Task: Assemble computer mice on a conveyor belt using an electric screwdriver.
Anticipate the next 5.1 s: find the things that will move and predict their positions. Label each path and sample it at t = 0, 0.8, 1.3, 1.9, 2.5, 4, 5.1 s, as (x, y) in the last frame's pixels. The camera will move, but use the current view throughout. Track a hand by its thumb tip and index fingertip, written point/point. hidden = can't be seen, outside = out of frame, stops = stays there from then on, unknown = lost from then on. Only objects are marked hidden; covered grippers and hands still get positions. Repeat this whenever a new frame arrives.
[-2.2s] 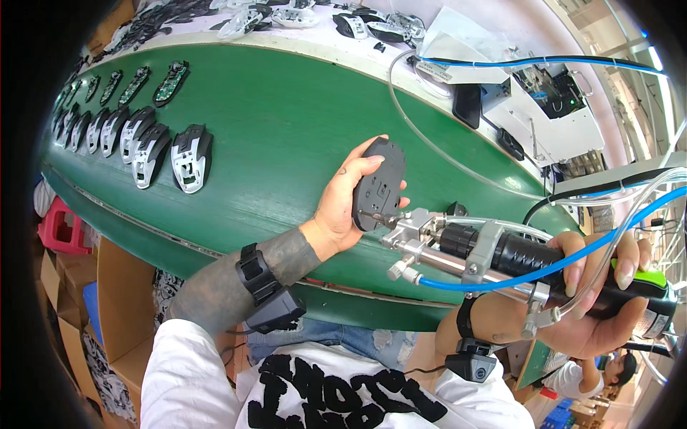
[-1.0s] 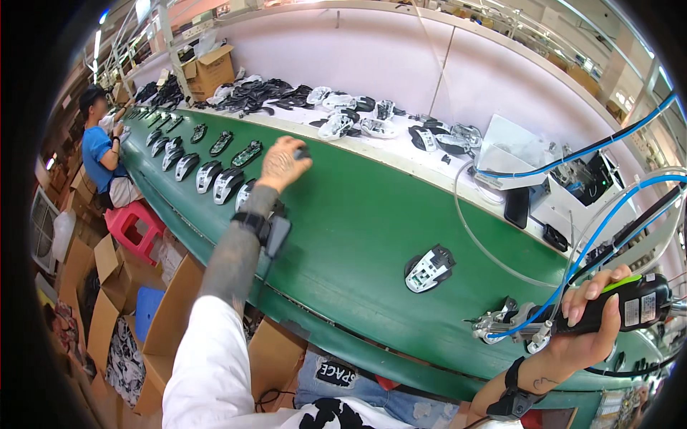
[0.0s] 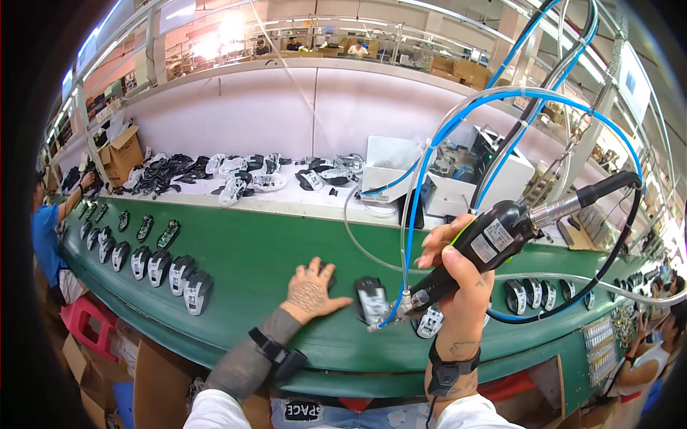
black electric screwdriver: (472, 249) (460, 267) (462, 267) (461, 269) (464, 266) (423, 287) (410, 289)
black and white computer mouse: (371, 301) (435, 300) stops
black and white computer mouse: (321, 279) (346, 294) (346, 295) (346, 296) (337, 286) (320, 276) (329, 285)
left hand: (344, 299)/(331, 266) (349, 278)/(366, 270) (351, 279)/(367, 270) (353, 282)/(369, 272) (334, 270)/(352, 260) (317, 259)/(334, 247) (337, 268)/(347, 259)
right hand: (448, 250)/(455, 223) (506, 245)/(516, 220) (512, 244)/(519, 219) (512, 243)/(516, 219) (510, 242)/(519, 216) (485, 271)/(479, 231) (475, 270)/(480, 228)

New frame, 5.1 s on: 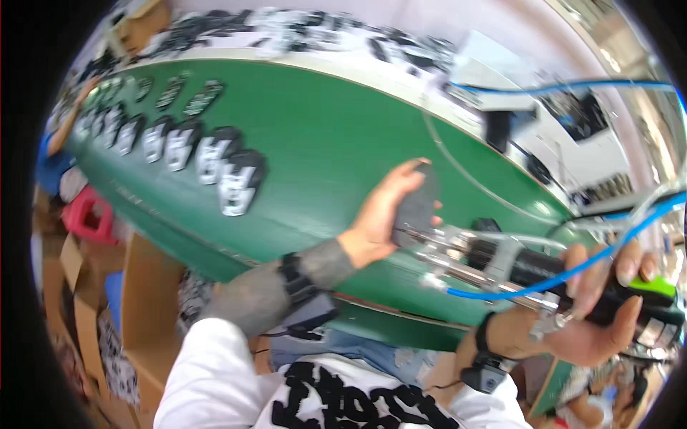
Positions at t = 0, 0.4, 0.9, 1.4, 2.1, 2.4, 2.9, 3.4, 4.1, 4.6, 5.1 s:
black electric screwdriver: (542, 273) (580, 292) (616, 280) (622, 288) (626, 291) (618, 287) (608, 267) (602, 269) (612, 282) (595, 255) (613, 210)
black and white computer mouse: (414, 206) (414, 204) (427, 229) stops
black and white computer mouse: (157, 139) (157, 139) (157, 139) (157, 139) (157, 139) (157, 139) (157, 139) (157, 139) (234, 97) (301, 120) (522, 159)
stack of black and white mouse shells: (218, 159) (218, 159) (237, 169) (223, 148) (199, 119) (161, 140) (137, 267) hidden hidden hidden hidden
left hand: (416, 175)/(426, 164) (422, 222)/(426, 189) (273, 185)/(254, 157) (240, 159)/(232, 124) (214, 143)/(188, 102) (184, 153)/(147, 124) (151, 267)/(127, 256) (119, 181)/(115, 180) (247, 102)/(246, 84) (322, 128)/(315, 109) (523, 171)/(500, 130)
right hand: (634, 315)/(649, 262) (622, 289)/(630, 249) (626, 259)/(635, 228) (633, 266)/(643, 240) (628, 271)/(639, 242) (626, 269)/(638, 238) (638, 252)/(640, 227) (626, 253)/(633, 223) (623, 263)/(633, 229) (616, 228)/(616, 199) (624, 191)/(623, 172)

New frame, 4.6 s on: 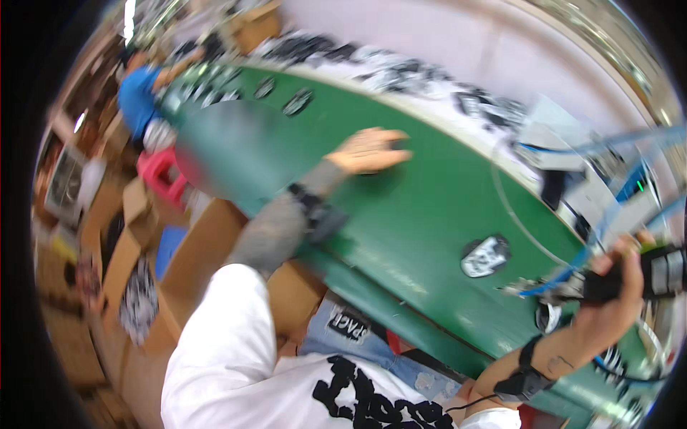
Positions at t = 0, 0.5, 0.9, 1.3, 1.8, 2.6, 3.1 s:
black electric screwdriver: (612, 281) (638, 253) (628, 284) (601, 287) (598, 282) stops
black and white computer mouse: (389, 147) (550, 200) (474, 170) (479, 248) (481, 252) (482, 233) (481, 227)
left hand: (404, 157)/(400, 141) (546, 195)/(535, 168) (488, 167)/(484, 153) (487, 229)/(501, 223) (490, 235)/(504, 228) (480, 207)/(499, 209) (479, 203)/(495, 204)
right hand: (629, 253)/(632, 230) (647, 231)/(648, 214) (654, 265)/(652, 244) (659, 315)/(667, 287) (657, 308)/(663, 281) (658, 295)/(659, 272) (663, 308)/(667, 275)

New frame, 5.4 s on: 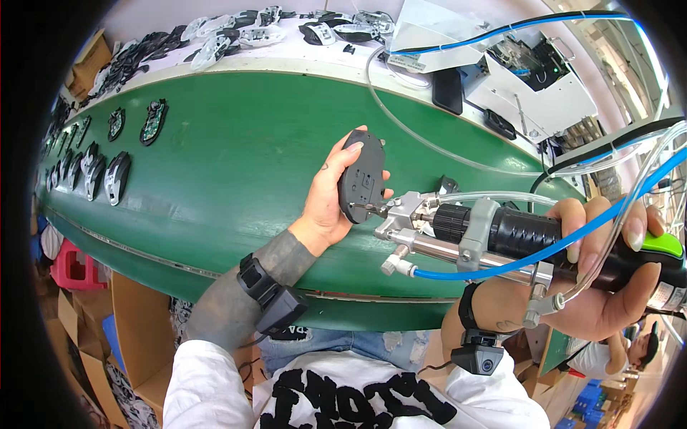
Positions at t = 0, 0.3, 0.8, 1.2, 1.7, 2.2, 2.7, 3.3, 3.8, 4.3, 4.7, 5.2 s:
black electric screwdriver: (537, 238) (533, 239) (614, 228) (587, 199) (577, 220) (594, 209) (587, 205) (567, 192) (582, 180) (584, 204) (566, 207) (567, 204)
black and white computer mouse: (362, 177) (359, 175) (354, 165) (428, 214) stops
black and white computer mouse: (117, 177) (117, 177) (117, 177) (117, 177) (124, 175) (160, 127) (170, 126) (177, 124) (331, 164) (373, 188) (374, 200) (375, 199)
left hand: (354, 146)/(368, 130) (352, 146)/(366, 128) (361, 184)/(360, 152) (297, 138)/(293, 114) (140, 167)/(119, 158) (183, 114)/(170, 99) (185, 124)/(176, 107) (192, 124)/(183, 109) (330, 144)/(336, 129) (361, 162)/(380, 145) (359, 174)/(383, 157) (359, 173)/(384, 156)
right hand: (653, 286)/(658, 224) (649, 286)/(653, 223) (591, 234)/(595, 183) (547, 192)/(578, 145) (597, 200)/(599, 145) (581, 199)/(595, 157) (556, 190)/(585, 158) (539, 165)/(559, 139) (578, 166)/(568, 134) (655, 218)/(645, 162) (647, 228)/(639, 174) (647, 225)/(638, 173)

